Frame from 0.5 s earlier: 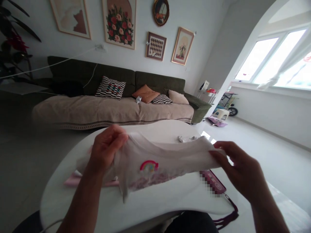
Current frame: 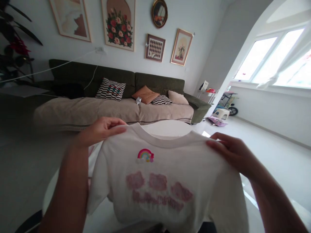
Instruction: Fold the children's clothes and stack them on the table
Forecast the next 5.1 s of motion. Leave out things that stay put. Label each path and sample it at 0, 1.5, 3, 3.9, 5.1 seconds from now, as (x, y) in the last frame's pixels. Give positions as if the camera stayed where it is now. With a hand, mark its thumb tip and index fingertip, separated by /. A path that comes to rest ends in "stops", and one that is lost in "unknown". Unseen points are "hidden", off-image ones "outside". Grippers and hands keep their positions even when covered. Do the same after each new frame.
white child's T-shirt with rainbow and pink print: (163, 184) (168, 155) (173, 145) (156, 140) (153, 133)
left hand: (126, 132)/(126, 132) (134, 111)/(134, 119) (142, 125)/(139, 124) (135, 99)/(134, 100) (142, 97)/(147, 94)
right hand: (211, 144)/(213, 149) (221, 112)/(221, 113) (216, 101)/(219, 102) (211, 107)/(208, 108) (186, 107)/(184, 110)

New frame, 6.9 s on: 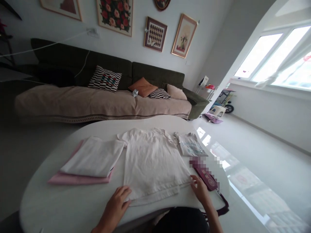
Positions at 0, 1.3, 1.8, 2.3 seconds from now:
white child's T-shirt with rainbow and pink print: (153, 163) (161, 134) (190, 150) (180, 155)
left hand: (131, 200)/(135, 193) (116, 121)/(114, 118) (118, 102)/(121, 101) (112, 90)/(115, 89)
right hand: (193, 184)/(190, 178) (216, 126)/(213, 122) (298, 97)/(291, 89) (244, 111)/(241, 109)

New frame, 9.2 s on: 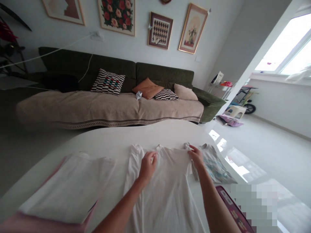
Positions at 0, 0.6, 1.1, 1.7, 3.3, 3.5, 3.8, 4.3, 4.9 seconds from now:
white child's T-shirt with rainbow and pink print: (165, 191) (164, 190) (164, 195) (148, 205) (151, 209) (149, 210) (146, 207) (145, 206) (151, 190)
left hand: (156, 159)/(158, 155) (161, 144)/(160, 142) (150, 165)/(152, 158) (143, 179)/(148, 172) (148, 156)/(145, 154) (147, 155)/(145, 153) (149, 156)/(147, 154) (143, 157)/(146, 158) (141, 160)/(143, 155)
right hand: (189, 151)/(189, 147) (196, 152)/(194, 151) (190, 156)/(189, 156) (141, 166)/(142, 160) unknown

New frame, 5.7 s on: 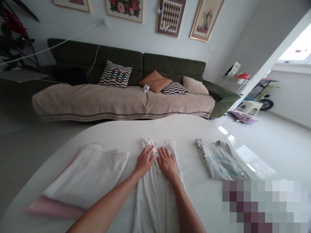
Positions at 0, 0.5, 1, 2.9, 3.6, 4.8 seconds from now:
white child's T-shirt with rainbow and pink print: (156, 188) (160, 204) (163, 213) (156, 207) (161, 210) (156, 207)
left hand: (154, 156)/(154, 147) (159, 161)/(159, 152) outside (141, 172)/(142, 165) (160, 215)/(164, 195) (137, 167)/(138, 167)
right hand: (158, 159)/(158, 150) outside/(167, 213) outside unknown

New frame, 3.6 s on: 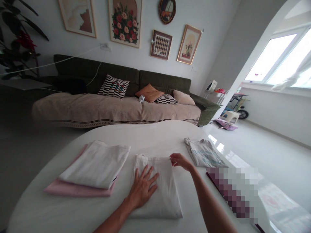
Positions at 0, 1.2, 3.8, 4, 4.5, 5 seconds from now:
white child's T-shirt with rainbow and pink print: (158, 186) (154, 186) (167, 173) (166, 175) (165, 193) (171, 191)
left hand: (157, 187)/(160, 174) (137, 157)/(138, 158) unknown
right hand: (170, 159)/(170, 161) (167, 162)/(169, 165) (187, 159)/(189, 155) (189, 187)/(190, 185) (192, 205)/(193, 209) (190, 194)/(190, 194)

